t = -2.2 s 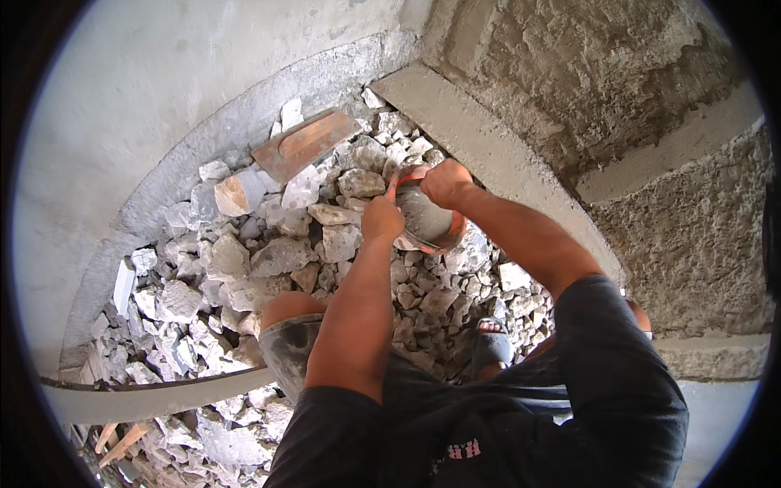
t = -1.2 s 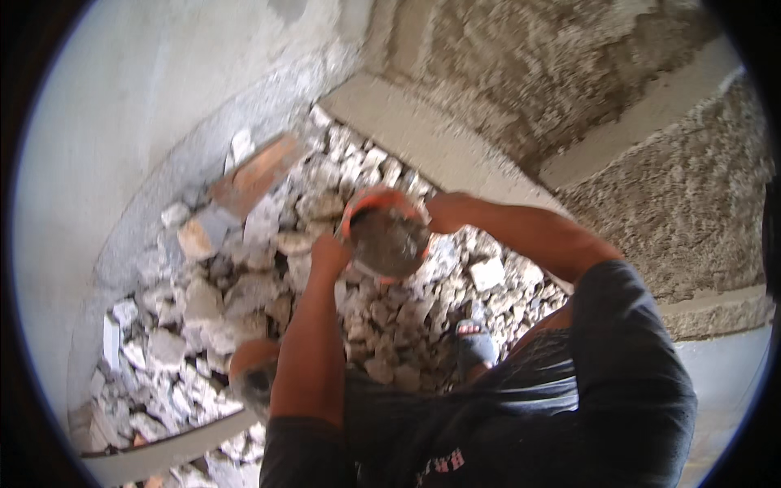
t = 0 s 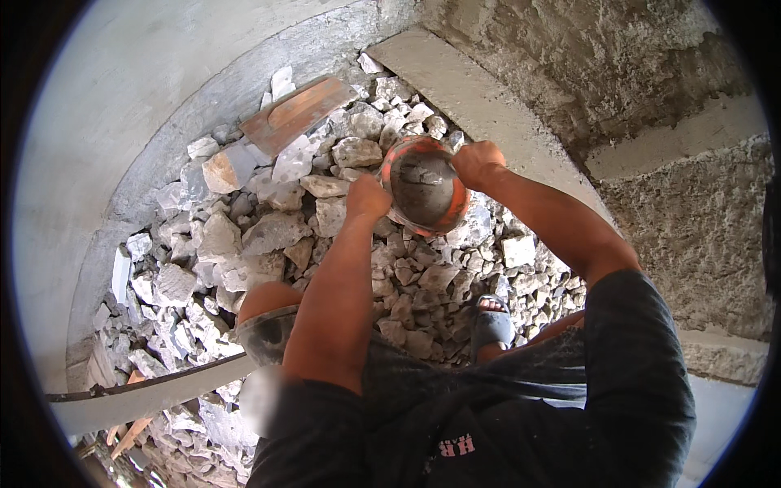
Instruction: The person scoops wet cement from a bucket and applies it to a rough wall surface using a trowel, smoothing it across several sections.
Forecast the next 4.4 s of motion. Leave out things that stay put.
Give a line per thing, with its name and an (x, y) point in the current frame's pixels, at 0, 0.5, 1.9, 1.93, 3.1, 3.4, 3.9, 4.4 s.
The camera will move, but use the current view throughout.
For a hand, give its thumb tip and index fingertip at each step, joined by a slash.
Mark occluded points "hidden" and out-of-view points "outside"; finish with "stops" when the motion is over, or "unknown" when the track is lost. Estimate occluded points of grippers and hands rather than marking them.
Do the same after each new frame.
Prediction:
steel trowel with wooden handle: (430, 174) (437, 202) (442, 195) (442, 193) (442, 180) (434, 192) (437, 178) (431, 193)
right hand: (465, 169)/(469, 169) (452, 211)/(469, 215) (467, 194)/(482, 197) (471, 187)/(483, 188) (468, 175)/(474, 168) (468, 194)/(469, 188) (462, 184)/(472, 178) (461, 188)/(467, 181)

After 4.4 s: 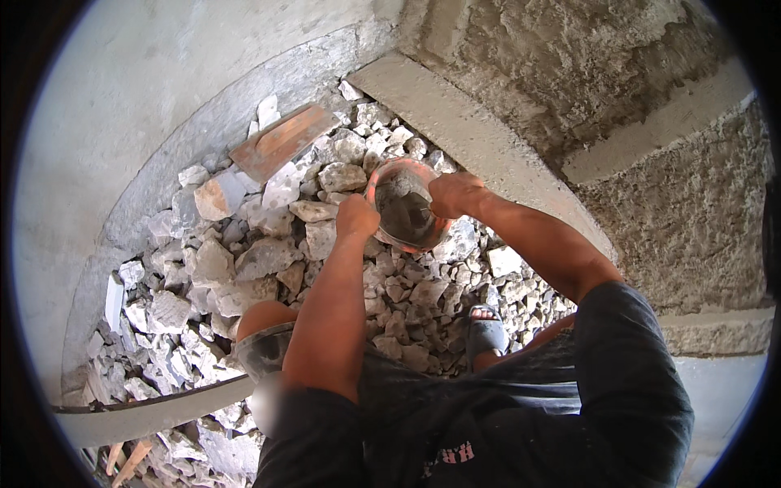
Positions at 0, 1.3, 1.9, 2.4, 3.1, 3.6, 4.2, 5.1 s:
steel trowel with wooden handle: (417, 210) (464, 188) (428, 224) (438, 213) (465, 177) (574, 167) (595, 163) (429, 218)
left hand: (373, 210)/(364, 210) (374, 208)/(368, 209) (363, 214)/(356, 215) (369, 208)/(361, 213) (358, 206)/(357, 211) (345, 209)/(345, 208) (353, 207)/(355, 208) (362, 213)/(357, 211)
right hand: (446, 202)/(450, 196) (494, 181)/(494, 177) (468, 227)/(474, 222) (476, 221)/(480, 217) (510, 202)/(516, 195) (619, 190)/(610, 183) (629, 194)/(628, 197) (455, 214)/(459, 209)

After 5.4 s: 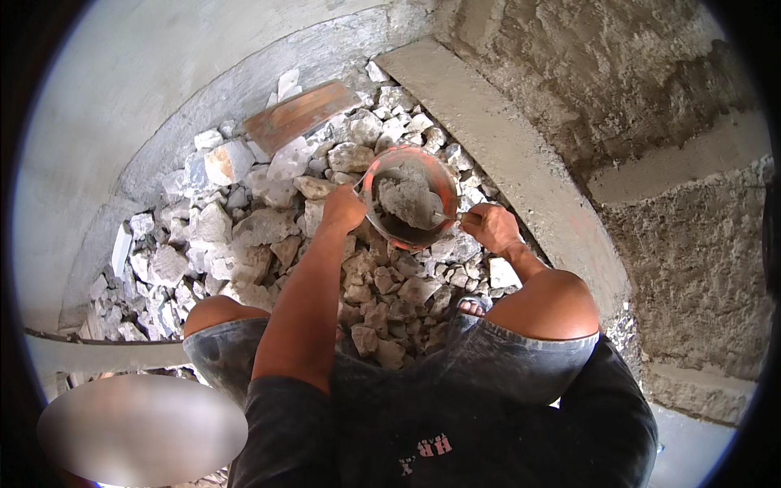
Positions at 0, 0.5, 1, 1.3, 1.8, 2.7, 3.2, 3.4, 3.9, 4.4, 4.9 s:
steel trowel with wooden handle: (426, 210) (442, 199) (514, 153) (689, 127) (480, 190) (426, 213) (451, 156) (515, 119) (662, 100) (447, 183) (431, 227)
left hand: (359, 201)/(354, 202) (359, 202)/(355, 207) (348, 200)/(345, 201) (353, 197)/(351, 198) (360, 195)/(358, 197) (360, 203)/(360, 203) (354, 204)/(353, 201) (353, 203)/(351, 201) (358, 202)/(359, 200) (374, 205)/(371, 199) (377, 199)/(374, 194)
right hand: (463, 228)/(470, 223) (478, 219)/(484, 217) (580, 179)/(571, 160) (690, 141)/(686, 149) (524, 194)/(526, 188) (463, 228)/(469, 222) (521, 189)/(529, 170) (585, 150)/(578, 137) (690, 148)/(689, 154) (472, 179)/(476, 178) (465, 246)/(471, 237)

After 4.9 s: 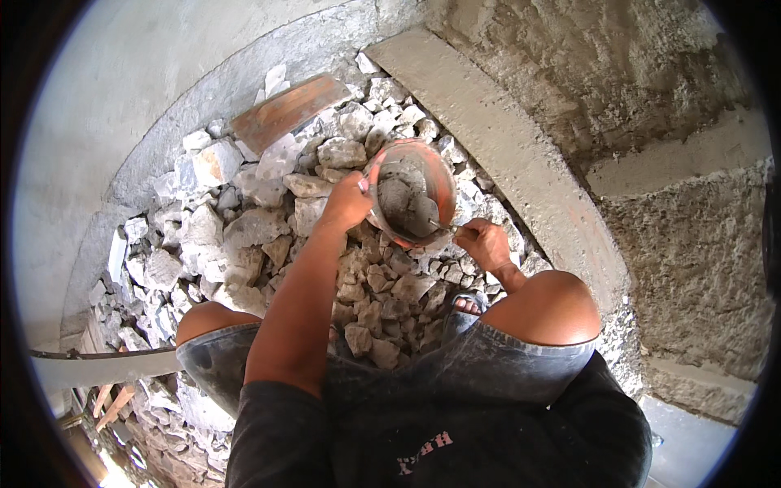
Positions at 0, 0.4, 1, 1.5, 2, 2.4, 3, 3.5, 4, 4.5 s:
steel trowel with wooden handle: (426, 220) (438, 190) (669, 118) (674, 109) (708, 102) (734, 96) (728, 113) (588, 145) (661, 77) (735, 91)
left hand: (369, 192)/(365, 187) (352, 198)/(352, 194) (348, 193)/(348, 186) (346, 192)/(347, 186) (346, 192)/(347, 185) (353, 190)/(353, 183) (355, 193)/(353, 185) (352, 192)/(353, 188) (353, 190)/(352, 187) (358, 191)/(359, 186)
right hand: (461, 239)/(467, 230) (487, 220)/(494, 209) (696, 169)/(688, 166) (705, 150)/(703, 158) (731, 147)/(733, 150) unknown

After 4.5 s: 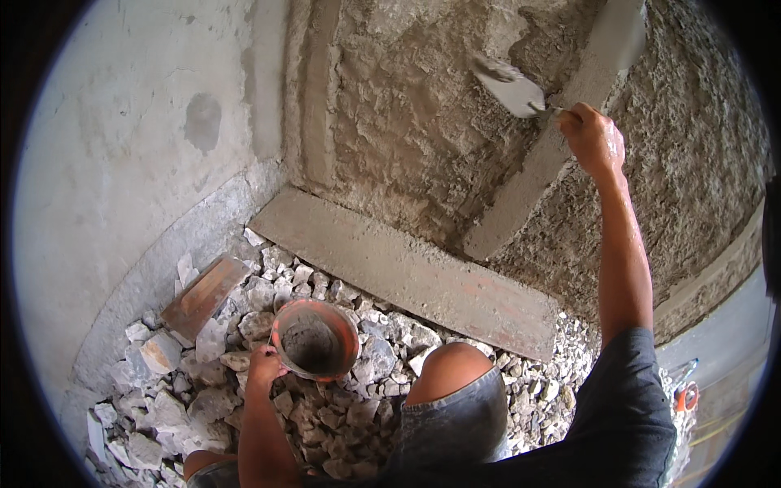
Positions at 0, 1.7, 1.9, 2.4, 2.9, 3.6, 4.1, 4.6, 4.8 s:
steel trowel with wooden handle: (522, 98) (336, 347) (331, 314) (339, 362) (333, 353) (328, 341) (332, 337) (328, 345) (321, 335)
left hand: (279, 355)/(278, 352) (293, 343)/(288, 346) (294, 342)/(289, 346) (293, 346)/(288, 346) (293, 342)/(291, 347) (306, 344)/(305, 348) (305, 350)/(305, 356) (296, 349)/(296, 354) (289, 344)/(285, 347)
right hand: (565, 118)/(570, 119) (357, 329)/(355, 324) (361, 303)/(358, 296) (356, 353)/(360, 350) (340, 351)/(345, 362) (343, 332)/(344, 326) (353, 323)/(358, 321) (352, 348)/(347, 334) (348, 346)/(342, 328)

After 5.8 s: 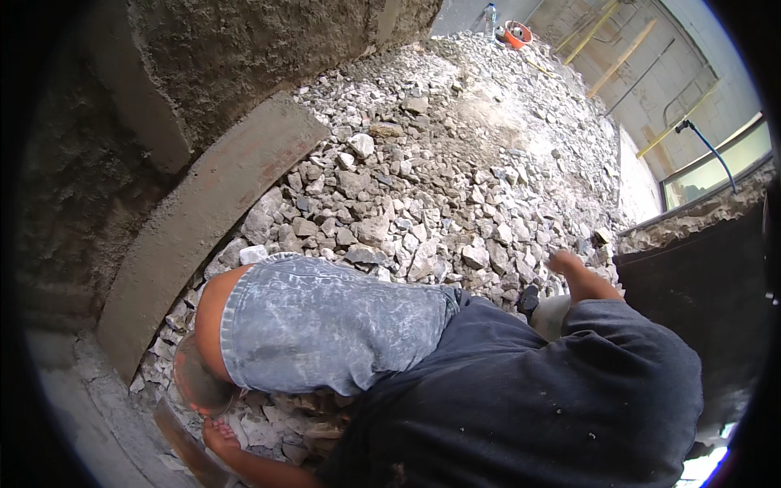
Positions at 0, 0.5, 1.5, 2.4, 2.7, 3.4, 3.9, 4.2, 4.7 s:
orange cement bucket: (203, 378) (207, 369) (208, 368) (209, 357) (206, 366) (210, 352) (207, 365) (212, 377) (208, 365)
steel trowel with wooden handle: (205, 356) (205, 356) (203, 369) (213, 359) (202, 363) (205, 340) (210, 347) (199, 361) (145, 396)
left hand: (200, 419)/(206, 420) (204, 406)/(208, 407) (218, 398)/(222, 399) (215, 378)/(212, 381) (203, 389)/(205, 387) (211, 376)/(213, 376) (209, 391)/(207, 390) (213, 400)/(213, 397) (215, 392)/(213, 394)
right hand: (535, 261)/(546, 262) (508, 241)/(514, 234) (216, 334)/(196, 336) (218, 336)/(216, 324) (204, 325)/(207, 313) (203, 319)/(205, 308) (223, 319)/(223, 303) (213, 323)/(215, 310) (156, 346)/(150, 324)

